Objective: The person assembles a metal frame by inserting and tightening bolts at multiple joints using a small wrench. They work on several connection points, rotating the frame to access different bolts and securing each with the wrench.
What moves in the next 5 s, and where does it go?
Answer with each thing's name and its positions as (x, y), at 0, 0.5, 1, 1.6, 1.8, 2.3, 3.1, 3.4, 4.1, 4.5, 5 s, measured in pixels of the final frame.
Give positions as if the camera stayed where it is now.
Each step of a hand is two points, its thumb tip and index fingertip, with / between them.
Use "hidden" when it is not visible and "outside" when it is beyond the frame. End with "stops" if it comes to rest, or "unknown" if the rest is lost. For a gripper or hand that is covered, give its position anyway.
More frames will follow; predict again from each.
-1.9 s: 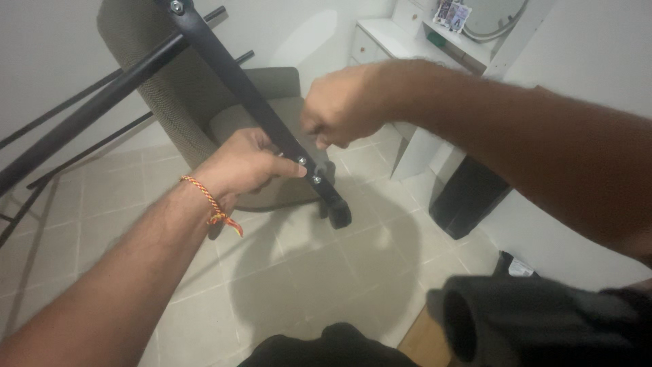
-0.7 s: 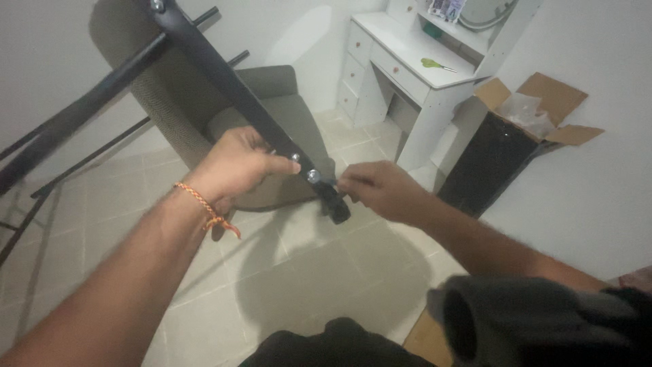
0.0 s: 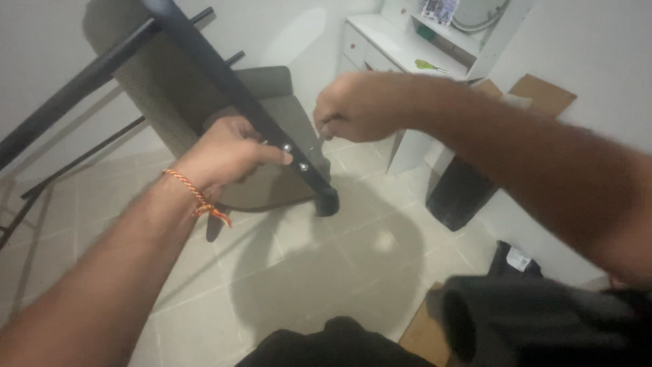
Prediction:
small silver wrench: (318, 148) (294, 155) (307, 155) (317, 177) (316, 176) (322, 153) (302, 154) (302, 155) (319, 168) (320, 177) (315, 153)
right hand: (323, 133)/(324, 134) (310, 141)/(305, 147) (305, 147)/(317, 140) (333, 180)/(332, 189) (327, 184)/(331, 195) (334, 147)/(335, 141) (301, 146)/(310, 138) (306, 143)/(315, 134) (318, 165)/(328, 164) (338, 183)/(343, 191) (324, 144)/(324, 139)

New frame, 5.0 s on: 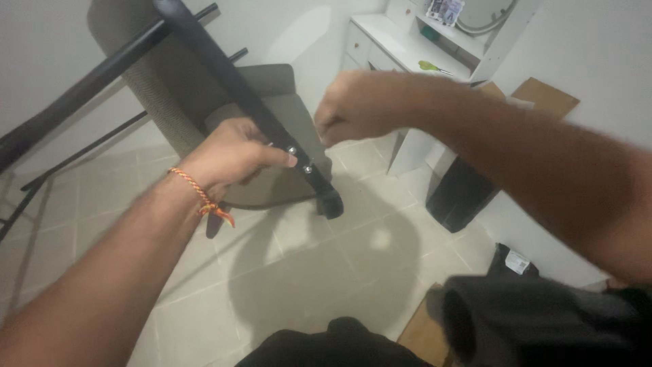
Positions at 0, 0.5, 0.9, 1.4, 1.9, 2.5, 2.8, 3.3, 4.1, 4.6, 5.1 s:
small silver wrench: (319, 152) (301, 160) (306, 162) (321, 185) (328, 165) (312, 159) (311, 165) (315, 163) (306, 165) (323, 172) (328, 174)
left hand: (290, 161)/(276, 152) (284, 164)/(282, 150) (285, 166)/(286, 151) (288, 171)/(282, 158) (289, 167)/(276, 156) (291, 165)/(281, 155) (299, 166)/(297, 151) (290, 163)/(281, 153) (293, 167)/(287, 156) (289, 168)/(284, 151) (294, 165)/(268, 146)
right hand: (329, 142)/(328, 138) (302, 148)/(312, 146) (305, 154)/(316, 148) (330, 185)/(333, 192) (344, 164)/(343, 170) (317, 144)/(331, 140) (309, 159)/(311, 158) (316, 154)/(321, 150) (304, 164)/(312, 160) (327, 172)/(338, 182) (342, 175)/(352, 192)

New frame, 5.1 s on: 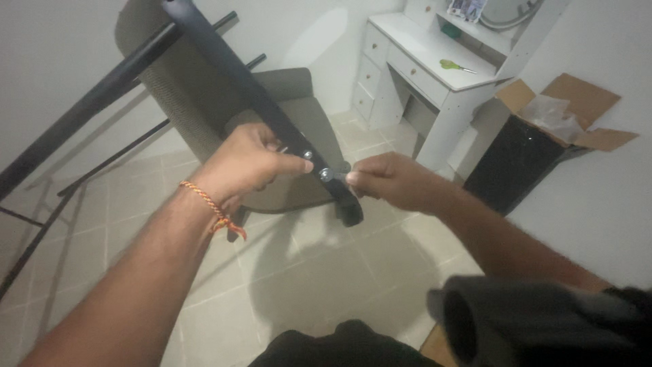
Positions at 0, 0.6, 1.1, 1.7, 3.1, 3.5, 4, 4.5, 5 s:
black metal rack frame: (239, 79) (239, 79) (239, 82) (229, 87) (229, 77) (231, 83) (230, 84) (232, 90) (230, 92)
small silver wrench: (339, 176) (344, 170) (317, 156) (312, 173) (343, 160) (318, 163) (313, 177) (313, 169) (312, 177)
left hand: (305, 169)/(277, 150) (302, 165)/(282, 153) (297, 167)/(291, 156) (294, 168)/(287, 163) (294, 157)/(291, 160) (291, 157)/(293, 158) (289, 167)/(287, 163) (288, 165)/(286, 163) (286, 163)/(282, 167)
right hand: (353, 178)/(364, 195) (362, 170)/(365, 173) (324, 147)/(323, 144) (311, 169)/(323, 163) (356, 152)/(364, 152) (321, 154)/(338, 146) (310, 174)/(326, 166) (311, 162)/(331, 150) (311, 174)/(324, 170)

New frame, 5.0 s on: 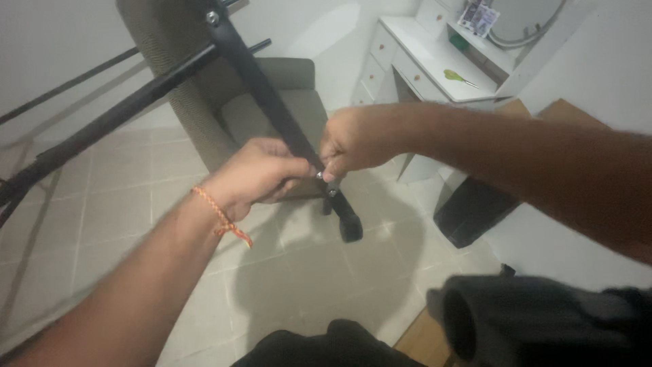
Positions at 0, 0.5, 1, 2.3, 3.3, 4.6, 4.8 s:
black metal rack frame: (263, 94) (261, 92) (252, 64) (236, 122) (64, 130) outside outside
small silver wrench: (331, 186) (342, 181) hidden hidden hidden outside outside
left hand: (308, 169)/(303, 172) (316, 150)/(308, 168) (300, 123)/(292, 130) (108, 241)/(40, 219) (162, 98)/(147, 101) outside outside
right hand: (330, 183)/(343, 179) (359, 184)/(365, 189) (416, 135)/(404, 145) (330, 81)/(333, 92) (164, 258)/(166, 259) outside outside

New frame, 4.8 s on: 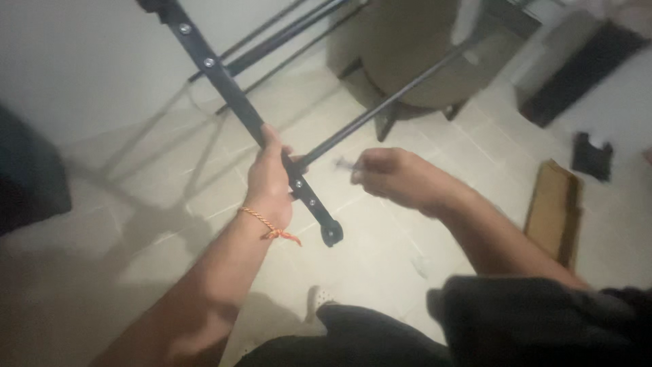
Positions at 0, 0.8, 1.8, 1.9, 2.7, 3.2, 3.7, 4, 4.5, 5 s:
black metal rack frame: (248, 117) (252, 113) (256, 109) (259, 106) (255, 102) (253, 100) (247, 94) stops
small silver wrench: (346, 165) (310, 171) (322, 187) (324, 185) (308, 163) (311, 165) (318, 171) (313, 159) (300, 160) (312, 181)
left hand: (268, 129)/(294, 150) (268, 125)/(299, 146) (276, 115)/(288, 136) (279, 116)/(294, 139) (277, 111)/(284, 136) (274, 108)/(280, 138) (267, 101)/(270, 133) (268, 103)/(279, 135) (268, 105)/(283, 134) (268, 104)/(277, 136)
right hand: (357, 178)/(359, 184) (324, 161)/(335, 167) (333, 188)/(332, 196) (335, 192)/(335, 204) (317, 155)/(330, 143) (320, 157)/(327, 154) (335, 173)/(340, 191) (329, 151)/(344, 152) (308, 146)/(317, 132) (315, 180)/(320, 197)

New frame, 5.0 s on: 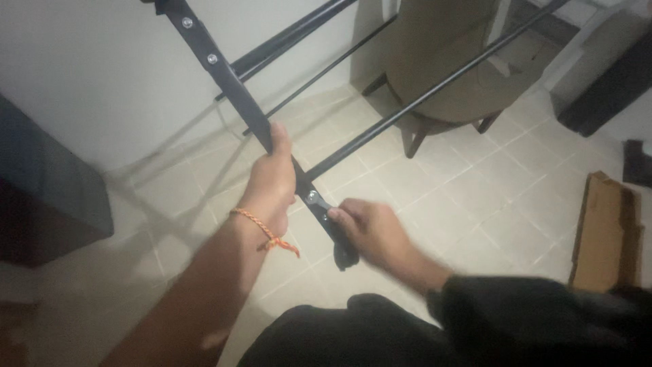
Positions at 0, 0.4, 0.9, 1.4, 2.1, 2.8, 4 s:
small silver wrench: (323, 205) (342, 190) (310, 181) (310, 180) (313, 179) (315, 192) (313, 172)
left hand: (277, 126)/(287, 156) (275, 124)/(284, 155) (274, 121)/(290, 154) (273, 121)/(286, 152) (268, 120)/(284, 148) (265, 115)/(279, 141) (274, 112)/(297, 146)
right hand: (326, 204)/(331, 221) (357, 186)/(373, 195) (318, 174)/(337, 154) (317, 167)/(333, 147) (334, 171)/(346, 162) (329, 197)/(342, 212) (319, 156)/(328, 146)

